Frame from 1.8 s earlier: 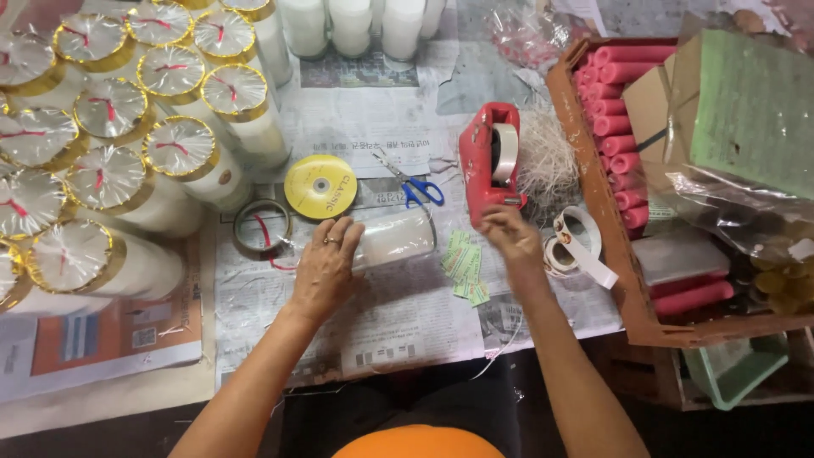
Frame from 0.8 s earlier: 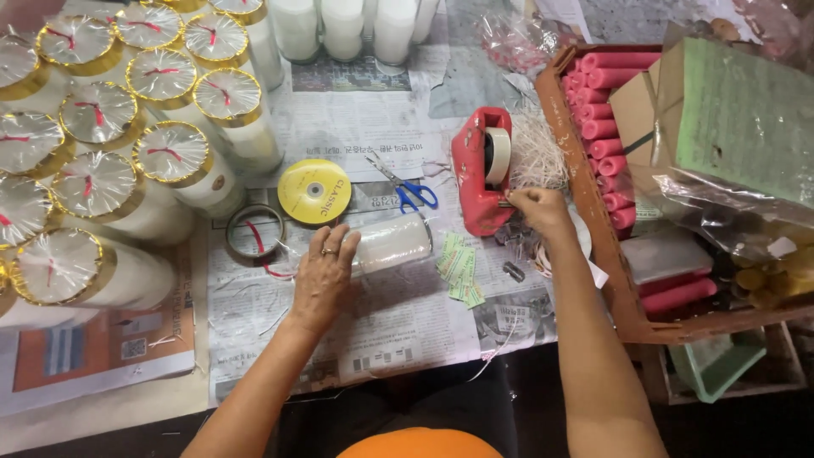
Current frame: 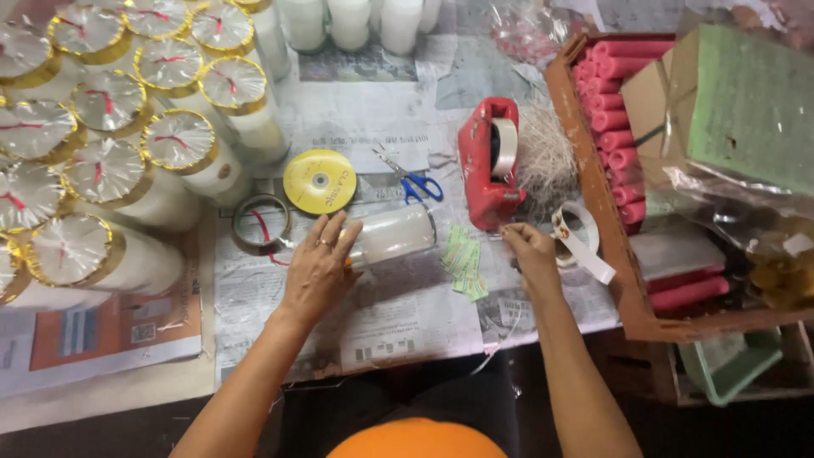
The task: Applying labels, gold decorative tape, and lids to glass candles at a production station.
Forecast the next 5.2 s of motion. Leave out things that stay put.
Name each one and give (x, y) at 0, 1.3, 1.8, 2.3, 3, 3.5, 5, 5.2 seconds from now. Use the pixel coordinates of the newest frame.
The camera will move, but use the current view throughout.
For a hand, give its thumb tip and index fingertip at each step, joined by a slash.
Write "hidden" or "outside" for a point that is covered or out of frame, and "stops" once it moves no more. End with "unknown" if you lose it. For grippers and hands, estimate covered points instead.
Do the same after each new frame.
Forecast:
cellophane-wrapped white glass candle: (387, 237) (411, 232) (391, 223) (388, 225) (394, 218) stops
left hand: (355, 272)/(358, 223) (425, 227)/(399, 211) (399, 254)/(367, 206) (400, 193)/(397, 188) (401, 212)/(396, 197) (401, 206)/(393, 198) (385, 203)/(385, 209) (385, 204)/(385, 209)
right hand: (503, 230)/(503, 231) (392, 250)/(397, 253) (382, 256)/(413, 205) (392, 225)/(392, 217) (515, 184)/(517, 186) (514, 218)/(514, 221) (518, 187)/(516, 190) (518, 183)/(515, 182)

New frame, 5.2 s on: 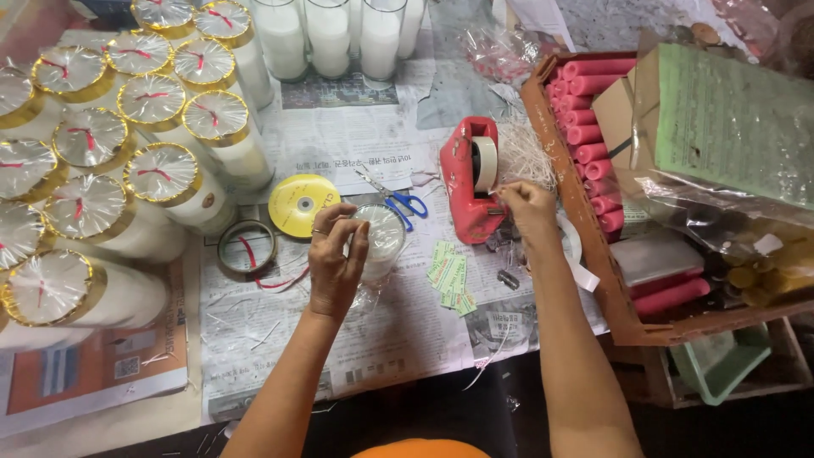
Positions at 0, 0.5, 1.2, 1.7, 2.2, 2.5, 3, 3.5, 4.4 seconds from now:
cellophane-wrapped white glass candle: (376, 242) (379, 242) (368, 241) (393, 279) (369, 242) (373, 247) (373, 247) (373, 239) (373, 239)
left hand: (366, 225)/(366, 230) (368, 224)/(369, 230) (333, 228)/(342, 207) (353, 266)/(402, 270) (406, 272)/(375, 249) (388, 257)/(361, 199) (382, 216)/(380, 230) (281, 244)/(256, 216) (386, 295)/(395, 282)
right hand: (497, 198)/(494, 197) (478, 243)/(484, 250) (366, 244)/(368, 225) (397, 237)/(380, 245) (378, 202)/(370, 198) (437, 222)/(427, 158) (352, 228)/(366, 221) (536, 176)/(526, 170) (497, 206)/(484, 222)

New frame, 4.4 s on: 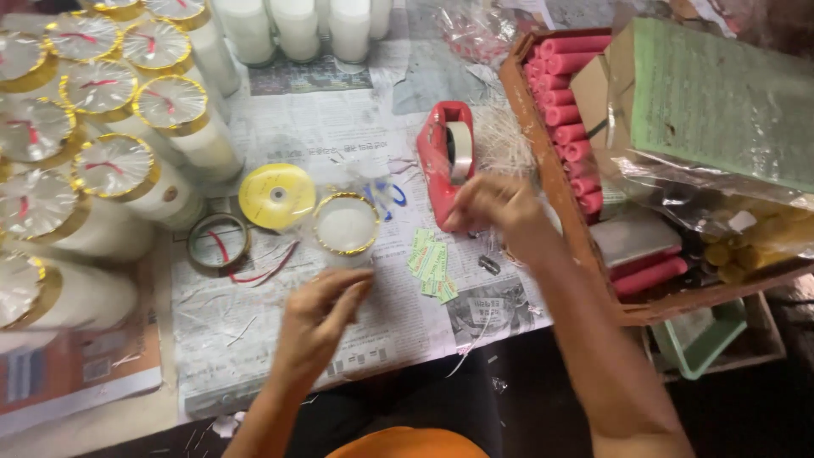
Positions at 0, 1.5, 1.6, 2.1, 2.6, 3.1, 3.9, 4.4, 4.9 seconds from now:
cellophane-wrapped white glass candle: (345, 229) (343, 248) (343, 248) (342, 249) (358, 240) (362, 244) (363, 241) (363, 243) (433, 237)
short white string: (448, 224) hidden hidden hidden (375, 202) (383, 221) (370, 205) (384, 217) hidden
left hand: (358, 286)/(368, 272) (367, 204)/(362, 201) (375, 198)/(373, 193) (377, 224)/(375, 196) (375, 217)/(368, 224) (377, 219)/(368, 230) (369, 212)/(364, 220) (361, 205)/(359, 213) (434, 211)/(447, 213)
right hand: (469, 190)/(456, 208) (352, 227)/(362, 229) (354, 223)/(366, 227) (336, 210)/(331, 205) (375, 203)/(375, 201) (381, 186)/(386, 210) (365, 201)/(364, 199) (397, 231)/(397, 239) (379, 235)/(376, 251)

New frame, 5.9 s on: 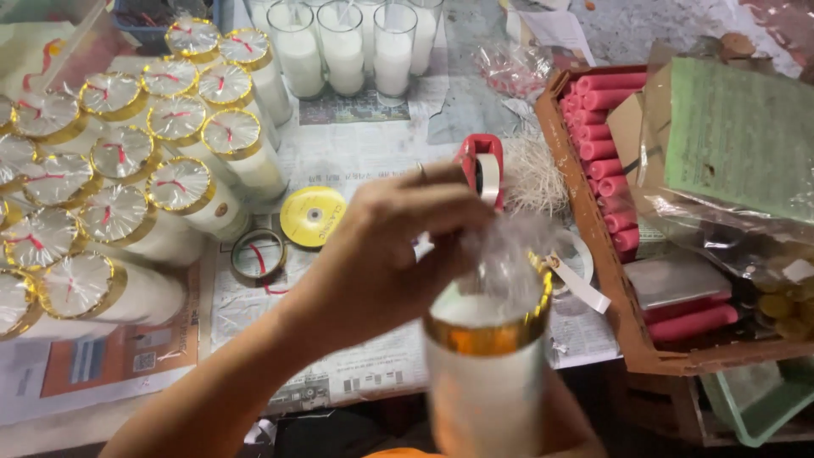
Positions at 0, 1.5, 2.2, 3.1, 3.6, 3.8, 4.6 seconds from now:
cellophane-wrapped white glass candle: (488, 356) (387, 260) (385, 256) (394, 255) (381, 280) (391, 267) (389, 265)
short white string: hidden (390, 258) (375, 260) (379, 289) (363, 247) (357, 232) (350, 236)
left hand: (461, 236)/(498, 236) (379, 237)/(371, 243) (364, 222)/(365, 220) (384, 225)/(379, 230) (344, 256)/(337, 255) (347, 244)/(357, 241) (346, 237)/(351, 236)
right hand: (431, 268)/(428, 269) (409, 259)/(398, 277) (400, 269)/(391, 283) (381, 303)/(375, 315) (315, 247)/(320, 248) (341, 215)/(349, 215) (349, 243)/(359, 234)

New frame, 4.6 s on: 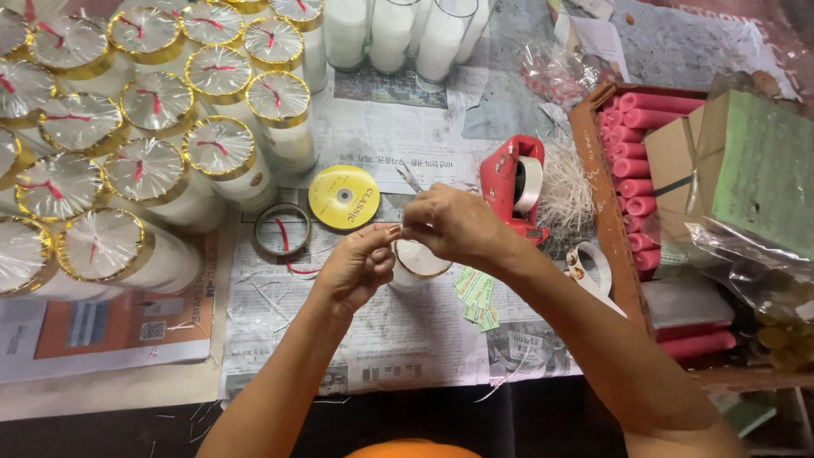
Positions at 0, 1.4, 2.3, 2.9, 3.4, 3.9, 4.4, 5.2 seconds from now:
blue-handled scissors: (411, 179) (426, 199) (455, 333) (435, 288) (454, 204) (433, 186) stops
thin red ribbon: (298, 270) (298, 270) (298, 270) (298, 270) (298, 270) (320, 271) (349, 267) (423, 260)
short white string: (401, 229) hidden (421, 224) (407, 226) hidden hidden hidden hidden
left hand: (396, 229)/(398, 228) (403, 209)/(429, 209) (414, 232)/(414, 227) (410, 242)/(403, 245) (255, 299)/(252, 267) (316, 278)/(314, 279) (343, 278)/(347, 280) (406, 257)/(406, 251)
right hand: (402, 237)/(412, 229) (436, 229)/(438, 210) (478, 359)/(443, 336) (449, 302)/(429, 297) (464, 214)/(468, 204) (444, 283)/(438, 278) (372, 290)/(367, 284) (444, 259)/(444, 265)

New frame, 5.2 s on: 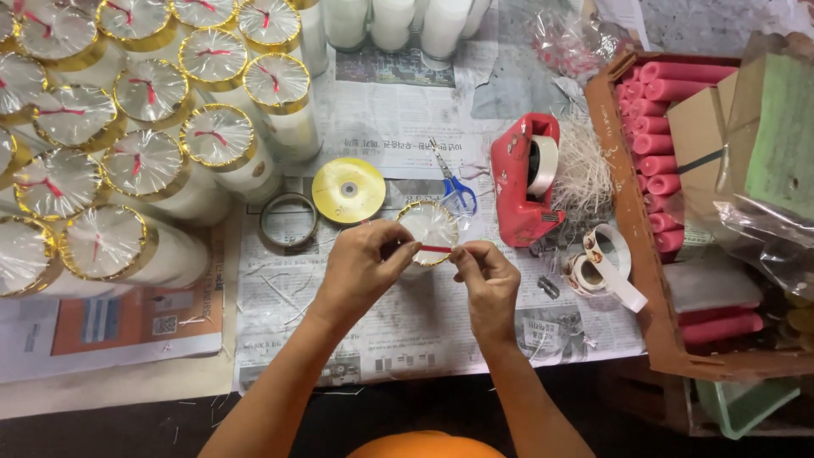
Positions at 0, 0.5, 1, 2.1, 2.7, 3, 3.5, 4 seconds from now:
cellophane-wrapped white glass candle: (424, 238) (424, 238) (424, 238) (424, 238) (424, 238) (424, 238) (439, 237) (424, 219)
thin red ribbon: (434, 249) (439, 213) (415, 212) (418, 206) (430, 197) (417, 183) (419, 194) (421, 206)
left hand: (416, 248)/(416, 240) (423, 237)/(436, 241) (408, 202)/(411, 191) (422, 235)/(420, 212) (429, 218)/(427, 225) (432, 234)/(431, 246) (444, 259)/(452, 192) (419, 207)/(414, 190)
right hand: (456, 248)/(456, 254) (441, 207)/(439, 202) (426, 219)/(425, 215) (433, 215)/(422, 212) (434, 202)/(428, 195) (433, 190)/(428, 186) (453, 202)/(459, 188) (461, 196)/(464, 180)

